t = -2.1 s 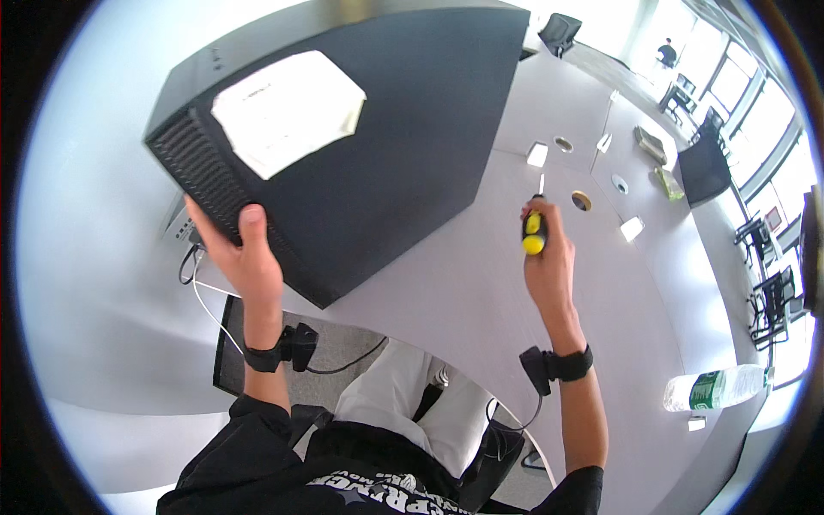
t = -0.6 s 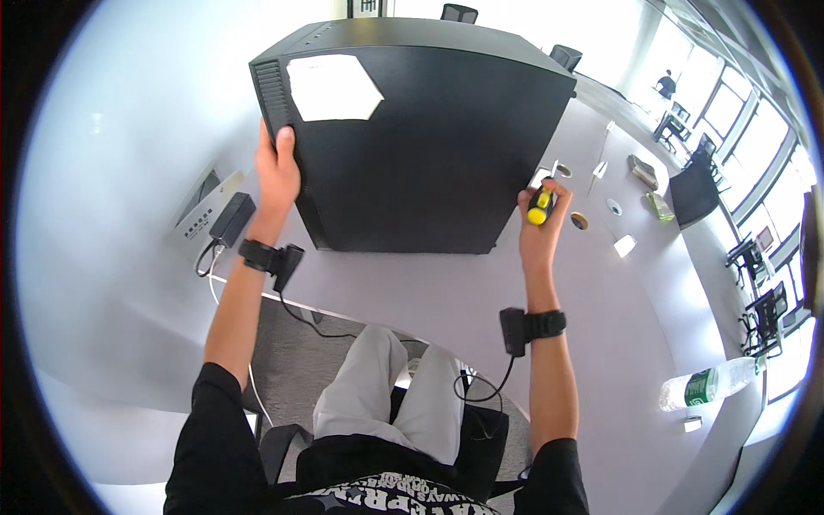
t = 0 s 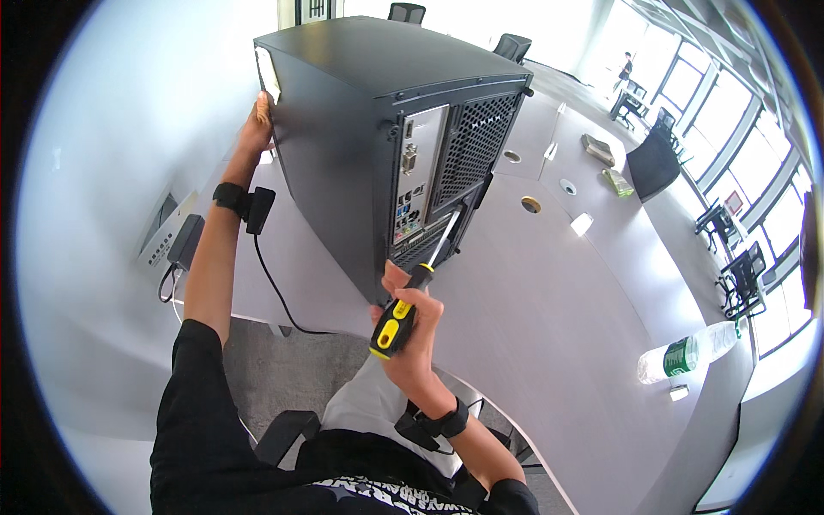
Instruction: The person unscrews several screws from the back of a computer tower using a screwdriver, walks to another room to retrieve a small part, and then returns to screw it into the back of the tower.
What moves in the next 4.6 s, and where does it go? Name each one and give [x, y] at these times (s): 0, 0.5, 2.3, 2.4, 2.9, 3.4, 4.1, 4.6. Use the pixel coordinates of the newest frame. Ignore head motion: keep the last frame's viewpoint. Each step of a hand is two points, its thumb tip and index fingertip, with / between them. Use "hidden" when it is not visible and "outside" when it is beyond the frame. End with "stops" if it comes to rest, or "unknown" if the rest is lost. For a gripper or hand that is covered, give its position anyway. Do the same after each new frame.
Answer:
black computer tower: [386, 148] [398, 171] [403, 231] [403, 231] [403, 231] [356, 205] [331, 226] [356, 233]
black and yellow screwdriver: [406, 303] [432, 311] [517, 313] stops
right hand: [372, 315]/[397, 292] [411, 324]/[418, 305] [376, 333]/[388, 319] [400, 336]/[409, 323] [478, 420]/[477, 414] [486, 465]/[479, 460] [446, 431]/[432, 428] [494, 326]/[521, 304]

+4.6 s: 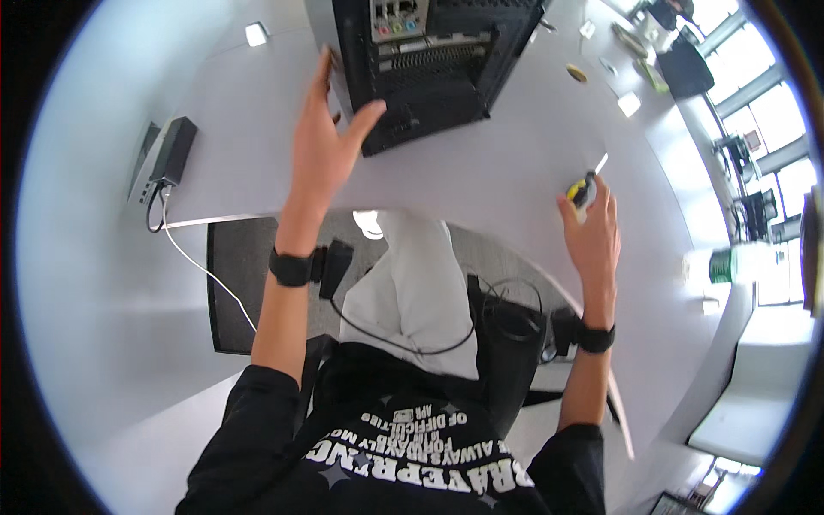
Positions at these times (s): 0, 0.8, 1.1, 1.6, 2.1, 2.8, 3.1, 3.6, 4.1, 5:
black computer tower: [425, 64] [436, 55] [426, 56] [414, 37] stops
black and yellow screwdriver: [585, 187] [563, 203] [491, 209] [441, 192] [437, 193] [441, 188] [419, 197] stops
left hand: [378, 111]/[321, 60] [372, 142]/[338, 105] [359, 124]/[332, 87] [354, 126]/[328, 92] [357, 124]/[331, 91] [357, 124]/[332, 91] [356, 125]/[333, 94] [403, 164]/[389, 185] [416, 172]/[408, 197] [427, 172]/[418, 187]
right hand: [567, 202]/[593, 179] [565, 232]/[565, 200] [507, 250]/[496, 212] [445, 235]/[446, 184] [439, 234]/[440, 185] [448, 224]/[448, 179] [411, 241]/[424, 176] [410, 231]/[432, 185] [418, 226]/[441, 199] [419, 221]/[435, 191]

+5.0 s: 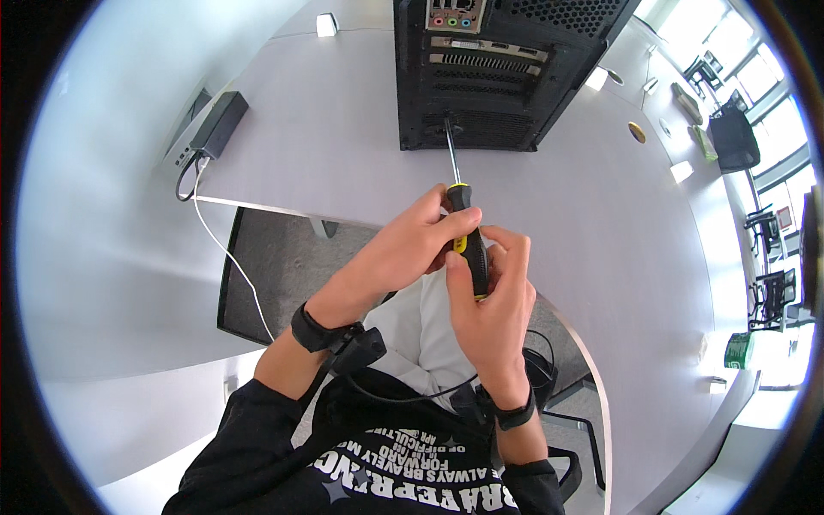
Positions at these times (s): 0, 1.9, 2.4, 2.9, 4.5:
left hand: [477, 207]/[463, 220] [484, 216]/[486, 200] [495, 219]/[486, 195] [483, 210]/[489, 182] [493, 213]/[488, 196]
right hand: [458, 257]/[481, 229] [465, 288]/[455, 251] [467, 285]/[469, 252] [473, 285]/[482, 248] [466, 289]/[467, 252]

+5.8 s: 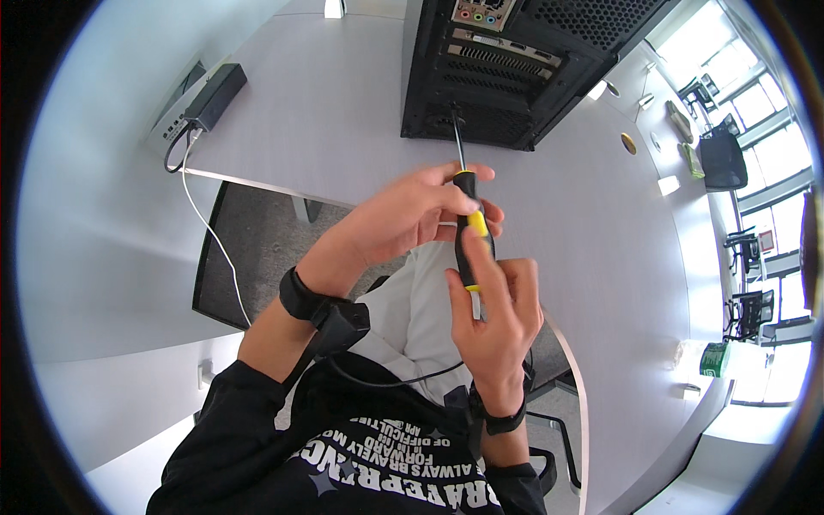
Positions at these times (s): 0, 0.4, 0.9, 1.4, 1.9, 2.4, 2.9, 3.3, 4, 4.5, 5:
black and yellow screwdriver: [470, 215] [469, 216] [479, 213] [484, 212] [481, 213] [485, 216] [506, 238] [513, 252] [611, 289] [623, 304] [625, 303]
small black screw: hidden hidden hidden hidden hidden hidden [443, 128] [449, 153] hidden hidden hidden
left hand: [483, 190]/[495, 178] [459, 206]/[486, 175] [473, 193]/[497, 187] [488, 190]/[498, 199] [485, 192]/[496, 190] [487, 199]/[503, 191] [479, 179]/[501, 198] [445, 140]/[460, 148] [504, 204]/[513, 210] [563, 238]/[558, 242] [566, 217]/[564, 213]
right hand: [465, 275]/[470, 237] [451, 276]/[519, 221] [464, 266]/[524, 223] [474, 274]/[468, 238] [477, 264]/[488, 225] [474, 253]/[524, 215] [525, 282]/[533, 256] [543, 290]/[539, 266] [621, 315]/[619, 303] [635, 330]/[631, 319] [635, 326]/[631, 314]

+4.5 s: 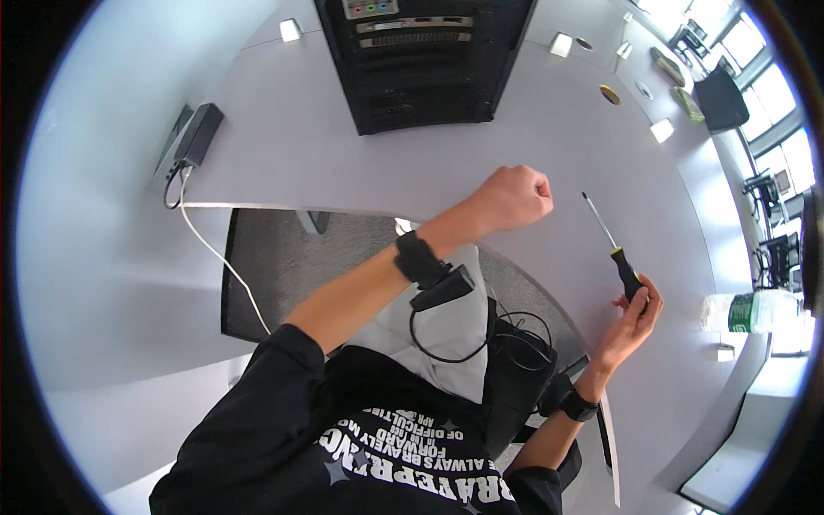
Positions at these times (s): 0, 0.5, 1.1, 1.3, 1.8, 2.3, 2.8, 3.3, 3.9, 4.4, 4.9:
black and yellow screwdriver: [621, 261] [622, 259] [622, 257] [619, 251] [614, 248] [614, 245] [623, 304] stops
left hand: [542, 201]/[541, 207] [547, 180]/[545, 176] [544, 171]/[546, 164] [532, 179]/[537, 161] [450, 176]/[449, 141] [344, 225]/[335, 201] [308, 390]/[319, 372] [492, 458]/[489, 447] [493, 488]/[490, 481] [548, 456]/[541, 457] [621, 513]/outside
right hand: [645, 289]/[640, 278] [644, 285]/[639, 273] [638, 277]/[639, 265] [628, 273]/[638, 259] [620, 268]/[630, 253] [618, 261]/[629, 247] [617, 327]/[638, 306] [641, 378]/[658, 364] [655, 382]/[668, 371] [626, 398]/[647, 386] outside

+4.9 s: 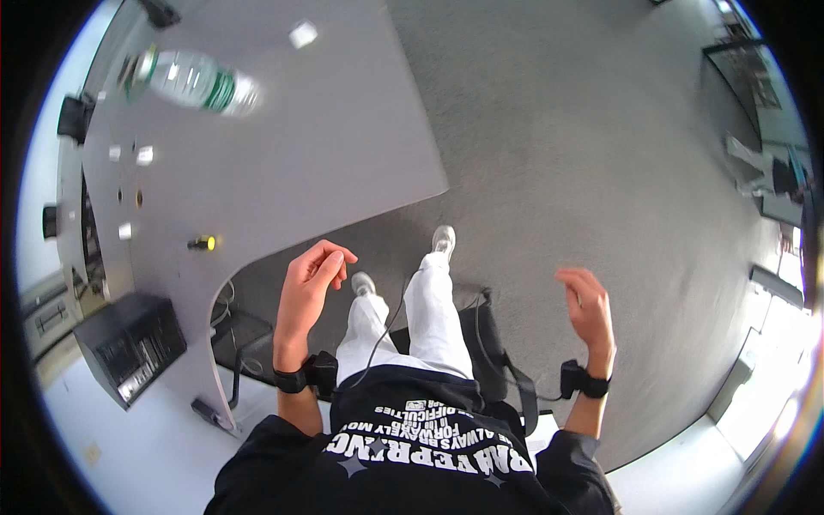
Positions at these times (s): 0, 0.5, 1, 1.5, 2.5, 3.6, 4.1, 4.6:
left hand: [339, 251]/[351, 261] [575, 51]/[579, 70] [669, 9]/[671, 19] [660, 14]/[661, 18] unknown
right hand: [571, 286]/[564, 277] [670, 269]/[665, 261] [700, 213]/[694, 208] [728, 155]/[723, 153] [768, 139]/[765, 137] unknown

